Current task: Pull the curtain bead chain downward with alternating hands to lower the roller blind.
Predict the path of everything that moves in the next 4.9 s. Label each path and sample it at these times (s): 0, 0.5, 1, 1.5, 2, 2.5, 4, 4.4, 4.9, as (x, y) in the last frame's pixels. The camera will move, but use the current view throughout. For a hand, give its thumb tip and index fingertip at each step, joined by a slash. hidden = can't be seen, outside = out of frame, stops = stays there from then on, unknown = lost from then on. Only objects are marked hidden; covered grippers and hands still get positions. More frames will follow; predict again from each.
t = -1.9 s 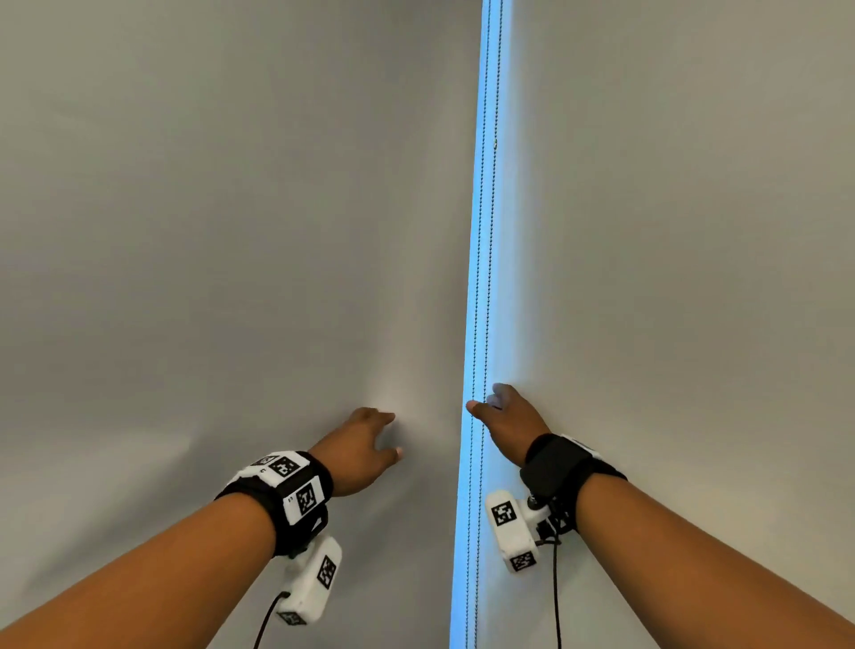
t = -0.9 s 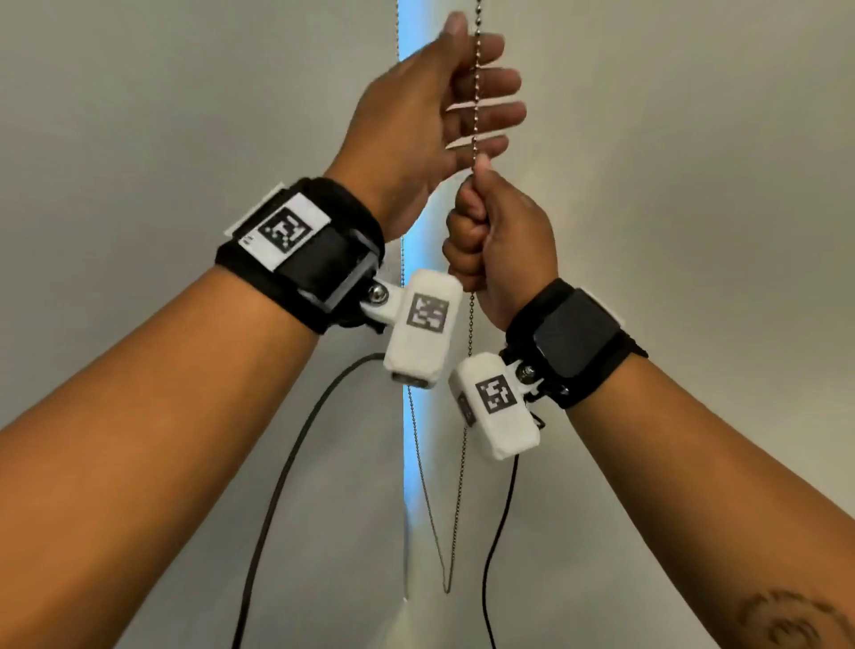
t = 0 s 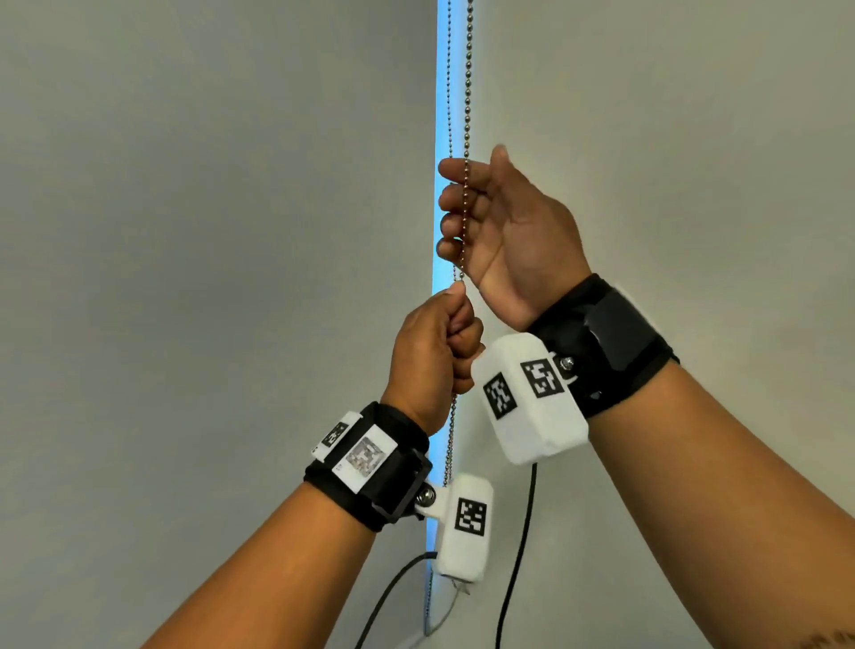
metal bead chain: (462, 274) (529, 213) (477, 311) (488, 224) (543, 134) (476, 275) (479, 145) (522, 197) (517, 146)
gray roller blind: (216, 308) (186, 296) (182, 271) (155, 290) (141, 208) (157, 233) (159, 208) (163, 211) (157, 193)
left hand: (462, 288)/(466, 324) (430, 287)/(475, 304) (467, 178)/(464, 224) (477, 225)/(468, 280) (456, 178)/(512, 219) (469, 134)/(460, 184) (469, 162)/(473, 191) (508, 205)/(512, 237) (476, 113)/(522, 150)
right hand: (497, 158)/(447, 184) (534, 213)/(544, 276) (485, 335)/(485, 377) (549, 20)/(473, 57) (549, 135)/(551, 194) (487, 282)/(464, 300) (517, 178)/(486, 183) (540, 11)/(540, 75) (513, 160)/(523, 219)

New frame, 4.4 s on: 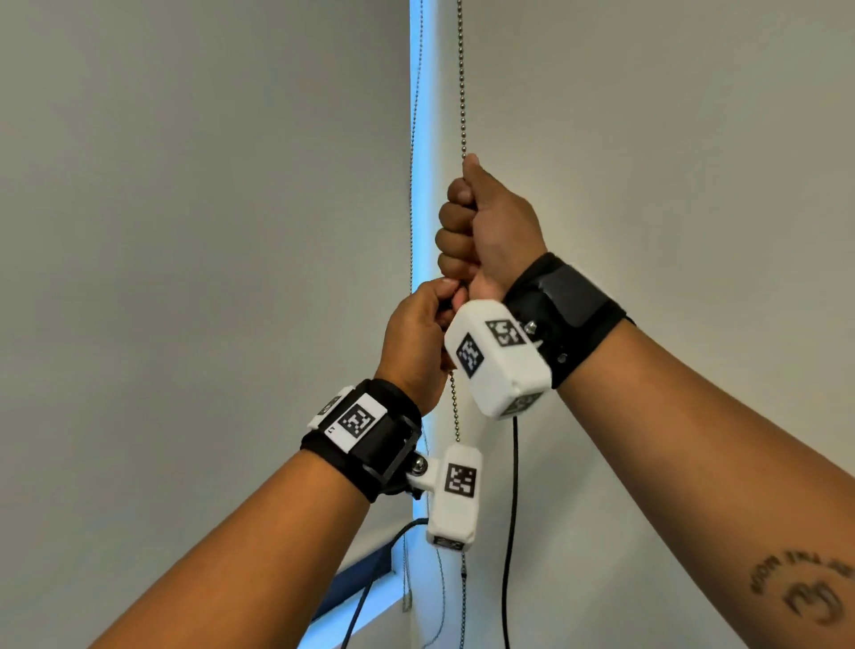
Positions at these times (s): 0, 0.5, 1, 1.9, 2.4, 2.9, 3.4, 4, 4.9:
metal bead chain: (462, 284) (454, 251) (431, 243) (465, 286) (435, 271) (465, 217) (466, 282) (437, 291) (459, 264)
gray roller blind: (204, 297) (205, 288) (204, 270) (184, 237) (173, 207) (192, 197) (176, 173) (181, 138) (183, 104)
left hand: (456, 288)/(459, 311) (429, 226)/(466, 248) (427, 245)/(426, 274) (412, 214)/(451, 236) (439, 173)/(440, 206) (470, 220)/(469, 255) (438, 241)/(478, 261) (438, 187)/(433, 221) (424, 205)/(460, 242)
right hand: (469, 164)/(468, 206) (458, 257)/(464, 299) (446, 311)/(432, 318) (491, 145)/(492, 188) (428, 288)/(430, 315) (469, 104)/(436, 146) (478, 148)/(486, 189) (436, 304)/(429, 322) (472, 139)/(483, 171)

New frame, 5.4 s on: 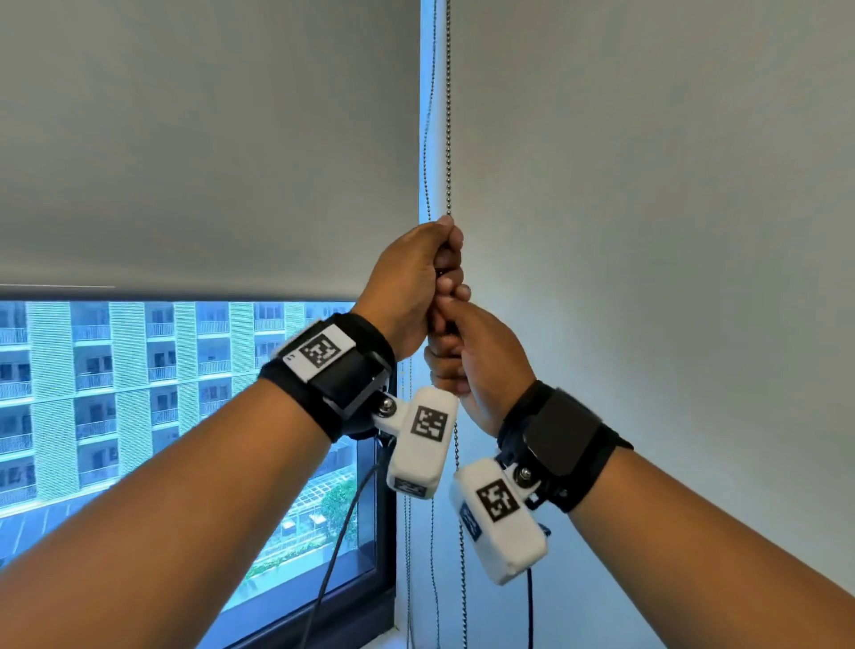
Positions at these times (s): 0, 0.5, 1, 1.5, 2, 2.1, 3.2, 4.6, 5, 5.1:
metal bead chain: (445, 292) (454, 262) (457, 297) (463, 315) (430, 215) (423, 217) (470, 184) (476, 141) (463, 177) (450, 152)
gray roller blind: (208, 150) (209, 142) (196, 123) (194, 95) (149, 16) (149, 11) outside outside outside outside
left hand: (445, 226)/(456, 248) (455, 268)/(446, 298) (422, 299)/(455, 315) (422, 180)/(464, 218) (428, 228)/(448, 231) (423, 235)/(437, 238) (449, 177)/(485, 214) (427, 228)/(474, 253) (442, 149)/(482, 182) (447, 162)/(472, 182)
right hand: (438, 301)/(448, 331) (473, 205)/(444, 219) (473, 188)/(481, 212) (478, 205)/(483, 237) (442, 309)/(429, 333) (454, 295)/(443, 305) (473, 202)/(485, 230) (474, 159)/(488, 198) (460, 198)/(470, 242) (447, 203)/(450, 242)

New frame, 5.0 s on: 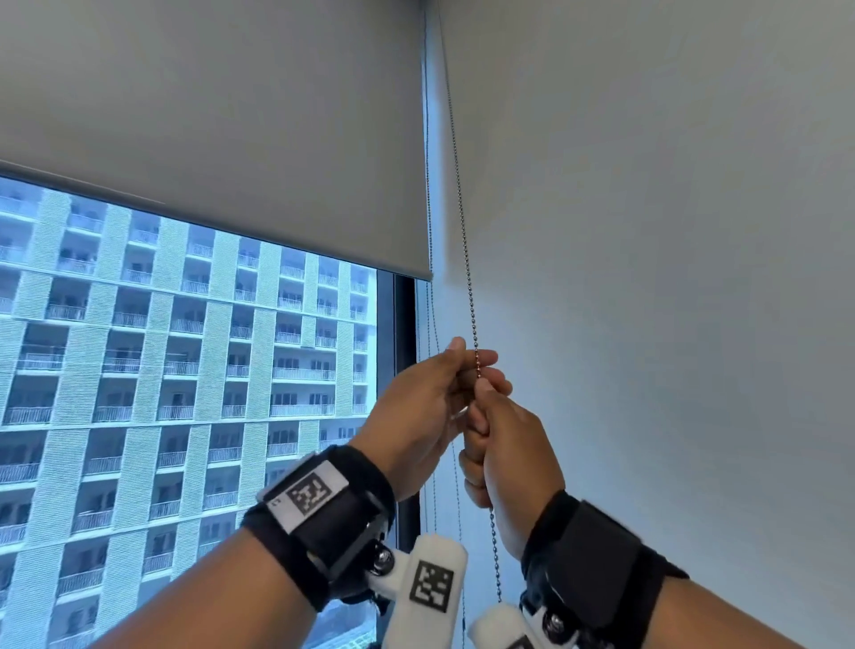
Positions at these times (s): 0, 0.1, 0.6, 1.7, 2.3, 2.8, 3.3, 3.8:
metal bead chain: (478, 368) (466, 347) (445, 382) (464, 348) (463, 405) (474, 314) (466, 328) (441, 335)
gray roller blind: (224, 114) (227, 114) (251, 134) (233, 91) (249, 89) (270, 87) (276, 72) (300, 87)
left hand: (458, 342)/(495, 363) (463, 351)/(486, 367) (445, 394)/(444, 418) (462, 359)/(481, 363) (470, 432)/(475, 439) (437, 370)/(474, 409) (457, 322)/(481, 332) (441, 348)/(450, 359)
right hand: (477, 383)/(490, 428) (466, 390)/(472, 432) (477, 407)/(457, 416) (464, 377)/(478, 416) (480, 316)/(452, 336) (476, 322)/(481, 348) (469, 345)/(479, 380) (473, 336)/(459, 349)

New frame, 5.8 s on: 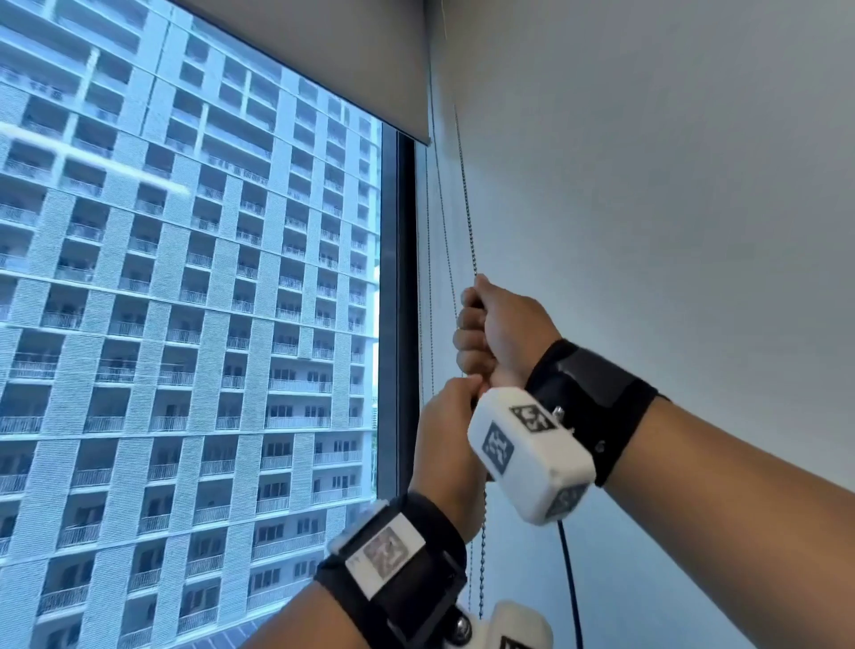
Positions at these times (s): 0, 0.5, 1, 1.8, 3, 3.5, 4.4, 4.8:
metal bead chain: (476, 278) (466, 347) (427, 364) (470, 290) (466, 340) (473, 395) (460, 524) (441, 606)
gray roller blind: (334, 43) (364, 44) (370, 45) outside (368, 20) (381, 108) hidden hidden
right hand: (478, 280)/(471, 301) (464, 364)/(467, 392) (432, 468)/(422, 502) (467, 314)/(479, 314) (469, 357)/(453, 380) (474, 414)/(480, 433) (458, 535)/(449, 554) (444, 594)/(438, 607)

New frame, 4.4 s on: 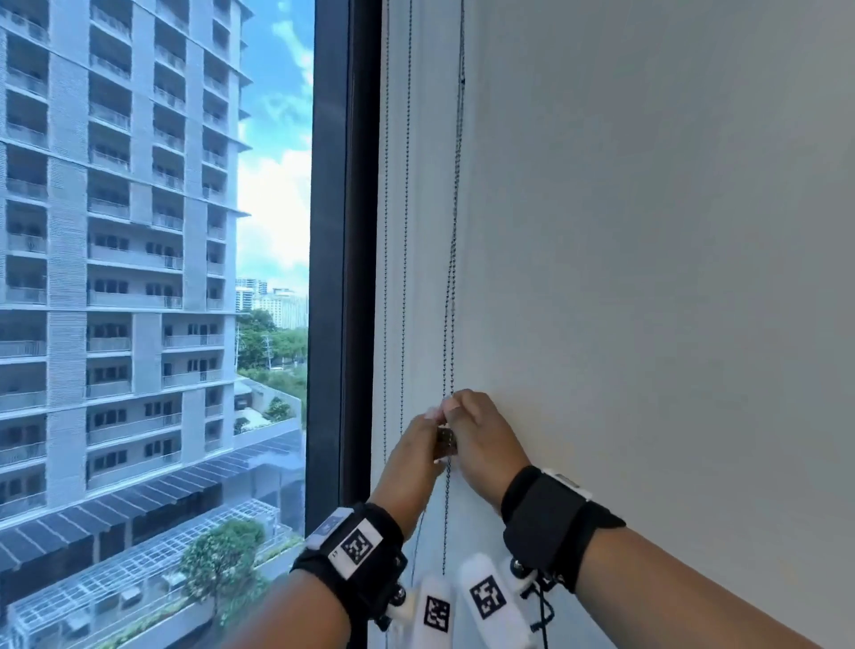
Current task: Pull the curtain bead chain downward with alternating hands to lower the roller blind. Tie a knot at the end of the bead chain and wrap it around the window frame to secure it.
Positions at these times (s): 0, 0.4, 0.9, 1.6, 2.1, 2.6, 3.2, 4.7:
metal bead chain: (449, 385) (428, 473) (412, 595) (417, 588) (381, 514) (403, 484) (398, 453) (338, 430)
left hand: (434, 406)/(458, 414) (426, 498)/(447, 523) outside (436, 638)/(373, 620) (345, 516)/(361, 554) (416, 544)/(394, 524) (441, 543)/(427, 560) (350, 419)/(367, 434)
right hand: (451, 397)/(439, 418) (431, 460)/(421, 474) (406, 579)/(387, 608) (446, 608)/(450, 611) (388, 519)/(391, 465) (419, 454)/(421, 482) (396, 443)/(409, 469) (351, 479)/(330, 483)

